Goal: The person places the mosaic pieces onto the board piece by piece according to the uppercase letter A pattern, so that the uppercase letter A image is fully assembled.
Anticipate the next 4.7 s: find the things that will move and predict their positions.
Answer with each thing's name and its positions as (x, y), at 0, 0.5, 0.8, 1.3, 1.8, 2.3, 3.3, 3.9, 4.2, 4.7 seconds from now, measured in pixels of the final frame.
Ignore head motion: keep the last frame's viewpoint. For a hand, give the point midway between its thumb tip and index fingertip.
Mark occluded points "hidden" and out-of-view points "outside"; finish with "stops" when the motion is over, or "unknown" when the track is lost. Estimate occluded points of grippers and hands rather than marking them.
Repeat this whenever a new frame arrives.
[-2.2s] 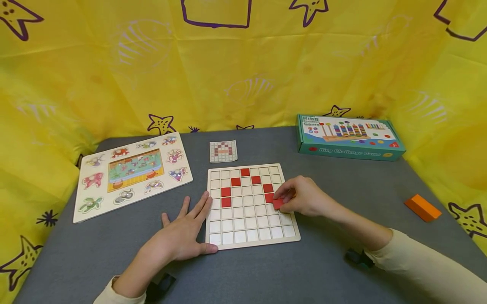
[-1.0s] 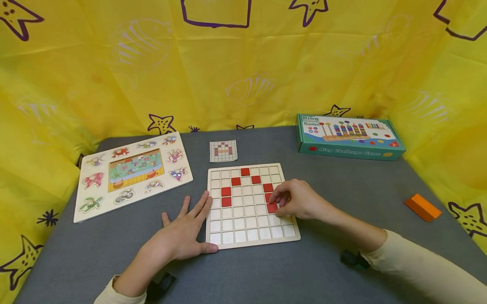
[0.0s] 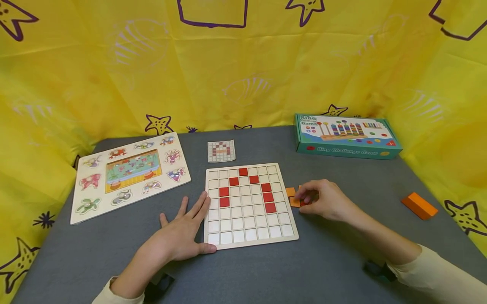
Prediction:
red square mosaic tile: (306, 201) (306, 201) (307, 204) (305, 202) (296, 199) (273, 198) (241, 204) (230, 210) (227, 211) (225, 212)
right hand: (296, 207) (302, 207) (303, 208) (303, 204) (294, 201) (270, 201) (237, 208) (228, 214) (224, 215) (222, 217)

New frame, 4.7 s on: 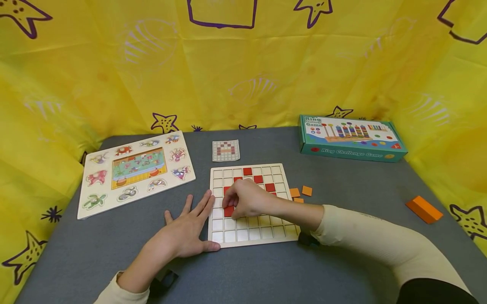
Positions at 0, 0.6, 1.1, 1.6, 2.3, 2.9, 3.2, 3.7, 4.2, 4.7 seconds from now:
orange square mosaic tile: (307, 191) (307, 191) (307, 191) (307, 191) (307, 191) (307, 191) (307, 190) (307, 190) (303, 187) (289, 187)
right hand: (226, 215) (226, 214) (240, 204) (265, 195) (294, 191) (304, 193) (305, 193) (305, 192) (301, 189) (286, 189)

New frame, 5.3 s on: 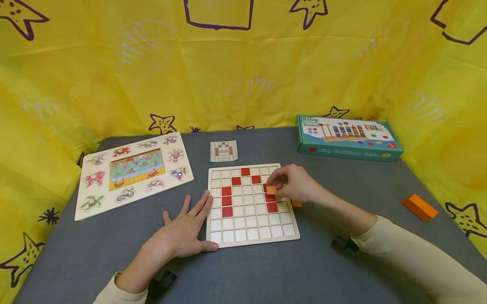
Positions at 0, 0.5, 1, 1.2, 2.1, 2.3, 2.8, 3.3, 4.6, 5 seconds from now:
orange square mosaic tile: (271, 189) (258, 194) (246, 197) (243, 199) (238, 200) stops
right hand: (268, 193) (255, 198) (244, 201) (241, 202) (236, 203) (236, 202) (235, 203) (240, 199) (292, 192) (292, 192)

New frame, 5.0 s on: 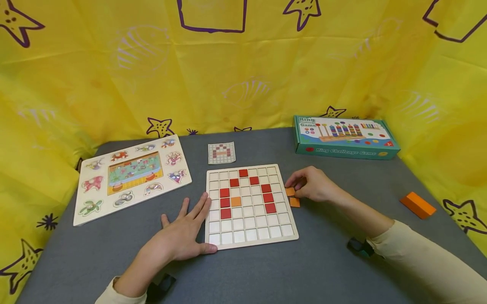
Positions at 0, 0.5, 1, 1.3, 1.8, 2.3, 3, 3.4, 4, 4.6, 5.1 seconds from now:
orange square mosaic tile: (290, 192) (290, 190) (288, 187) (281, 186) (268, 189) (259, 193) (250, 198) (248, 199) stops
right hand: (290, 193) (289, 192) (287, 188) (280, 188) (266, 191) (257, 196) (249, 201) (247, 203) (243, 204) (247, 201) (266, 198)

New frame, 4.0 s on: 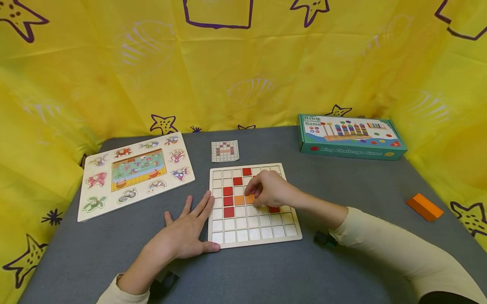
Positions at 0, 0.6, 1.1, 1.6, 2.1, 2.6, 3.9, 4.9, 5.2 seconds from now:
orange square mosaic tile: (299, 203) (299, 203) (299, 203) (299, 203) (299, 203) (298, 202) (295, 195) (272, 192) (268, 194)
right hand: (247, 203) (251, 200) (270, 197) (289, 198) (296, 202) (297, 205) (292, 197) (268, 195) (264, 197)

